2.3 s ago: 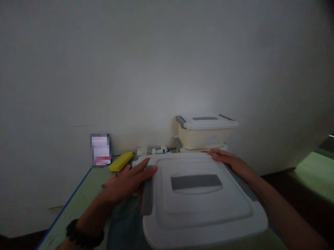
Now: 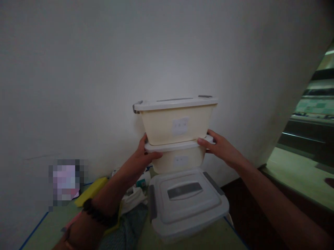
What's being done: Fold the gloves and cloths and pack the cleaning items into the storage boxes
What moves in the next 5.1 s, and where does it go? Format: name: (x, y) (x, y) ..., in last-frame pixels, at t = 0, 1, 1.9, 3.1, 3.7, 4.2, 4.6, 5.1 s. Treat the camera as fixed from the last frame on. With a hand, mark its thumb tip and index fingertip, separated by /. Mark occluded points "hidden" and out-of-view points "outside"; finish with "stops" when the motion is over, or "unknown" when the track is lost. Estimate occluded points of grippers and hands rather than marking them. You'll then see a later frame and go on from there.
cream storage box with white lid: (188, 205) (189, 220) (176, 173) (169, 171) stops
cream storage box with white lid: (178, 157) (185, 178) (176, 153) (194, 146) stops
cream storage box with gray latches: (177, 125) (189, 143) (176, 127) (175, 126) (112, 174) (77, 217) (90, 227) (87, 232)
white box lid with gray handle: (176, 102) (189, 115) (176, 111) (174, 108) (117, 137) (98, 198) (104, 209) (101, 210)
left hand: (163, 153)/(152, 134) (179, 210)/(150, 175) (166, 165)/(157, 152) (144, 105)/(155, 103) (27, 156)/(44, 133) (37, 191)/(44, 172) (58, 197)/(72, 182) (67, 194)/(80, 183)
right hand: (198, 139)/(196, 133) (213, 173)/(208, 161) (191, 149)/(193, 146) (210, 107)/(201, 103) (183, 138)/(172, 120) (130, 166)/(136, 153) (133, 175)/(133, 169) (95, 213)/(99, 193)

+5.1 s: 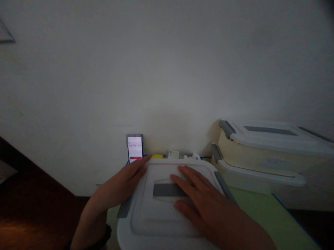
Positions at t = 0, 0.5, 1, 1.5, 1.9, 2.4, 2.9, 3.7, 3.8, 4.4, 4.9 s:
cream storage box with gray latches: (175, 219) (183, 225) (180, 227) (177, 220) (171, 217) (170, 213) (171, 216) (178, 236) (180, 236) (178, 239) (177, 240)
white box lid with gray handle: (176, 194) (184, 193) (181, 193) (177, 191) (171, 185) (167, 182) (173, 188) (177, 200) stops
left hand: (147, 167)/(152, 157) (148, 162)/(156, 156) (144, 155)/(150, 151) (149, 163)/(153, 155) (145, 160)/(148, 153) (143, 160)/(147, 154) (145, 160)/(149, 154) (152, 159)/(158, 157) (153, 159)/(159, 157) (154, 160)/(157, 157) (154, 160)/(158, 160)
right hand: (179, 201)/(173, 176) (185, 189)/(180, 173) (183, 187)/(186, 183) (213, 182)/(210, 174) (209, 174)/(205, 168) (215, 168)/(203, 161) (208, 173)/(198, 163) (183, 179)/(186, 190) (183, 177)/(187, 190) (180, 178)/(188, 196) (192, 208)/(189, 201)

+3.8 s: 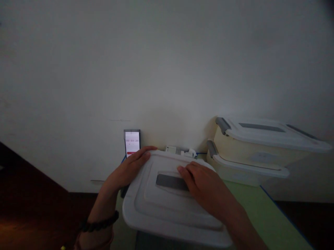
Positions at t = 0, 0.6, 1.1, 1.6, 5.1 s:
white box lid with gray handle: (174, 190) (174, 191) (174, 191) (174, 192) outside
left hand: (151, 152)/(156, 150) (151, 152)/(154, 151) (152, 153)/(155, 154) (153, 153)/(157, 157) unknown
right hand: (179, 168)/(182, 181) (177, 170)/(184, 186) (187, 197)/(184, 191) (178, 194)/(184, 190) (231, 186)/(215, 190)

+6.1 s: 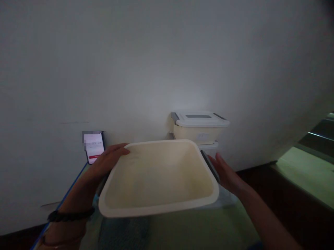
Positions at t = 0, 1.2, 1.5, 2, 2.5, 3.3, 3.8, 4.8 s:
cream storage box with gray latches: (159, 178) (213, 179) stops
gray-green cleaning cloth: (124, 233) (124, 233) (124, 233) (124, 233) (124, 233) (125, 213) (118, 226) (122, 223)
left hand: (135, 151)/(138, 151) (173, 155)/(176, 153) (174, 157)/(178, 158) (133, 174)/(137, 171) (121, 186)/(126, 179) (118, 191)/(119, 177) (114, 181)/(114, 180) (123, 187)/(126, 180)
right hand: (213, 157)/(195, 155) (217, 160)/(211, 155) (200, 163)/(193, 157) (150, 182)/(148, 173) (146, 187)/(142, 179) (145, 187)/(143, 187) (139, 195)/(141, 177) (139, 193)/(139, 179)

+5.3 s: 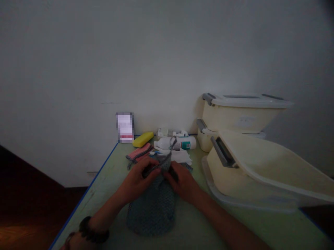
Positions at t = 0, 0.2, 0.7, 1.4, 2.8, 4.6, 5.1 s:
gray-green cleaning cloth: (153, 198) (153, 199) (157, 189) (162, 184) (160, 200) stops
pink cleaning cloth: (139, 153) (139, 153) (139, 153) (142, 150) (160, 171) (159, 171) (138, 189)
left hand: (159, 169)/(159, 169) (158, 169)/(157, 171) (145, 157)/(150, 160) (135, 152)/(138, 151) (143, 161)/(142, 163) (131, 150)/(130, 141) unknown
right hand: (164, 174)/(164, 170) (167, 173)/(168, 175) (172, 169)/(180, 153) (166, 178)/(165, 163) (173, 166)/(168, 172) (174, 176)/(173, 181) (169, 176)/(159, 176)

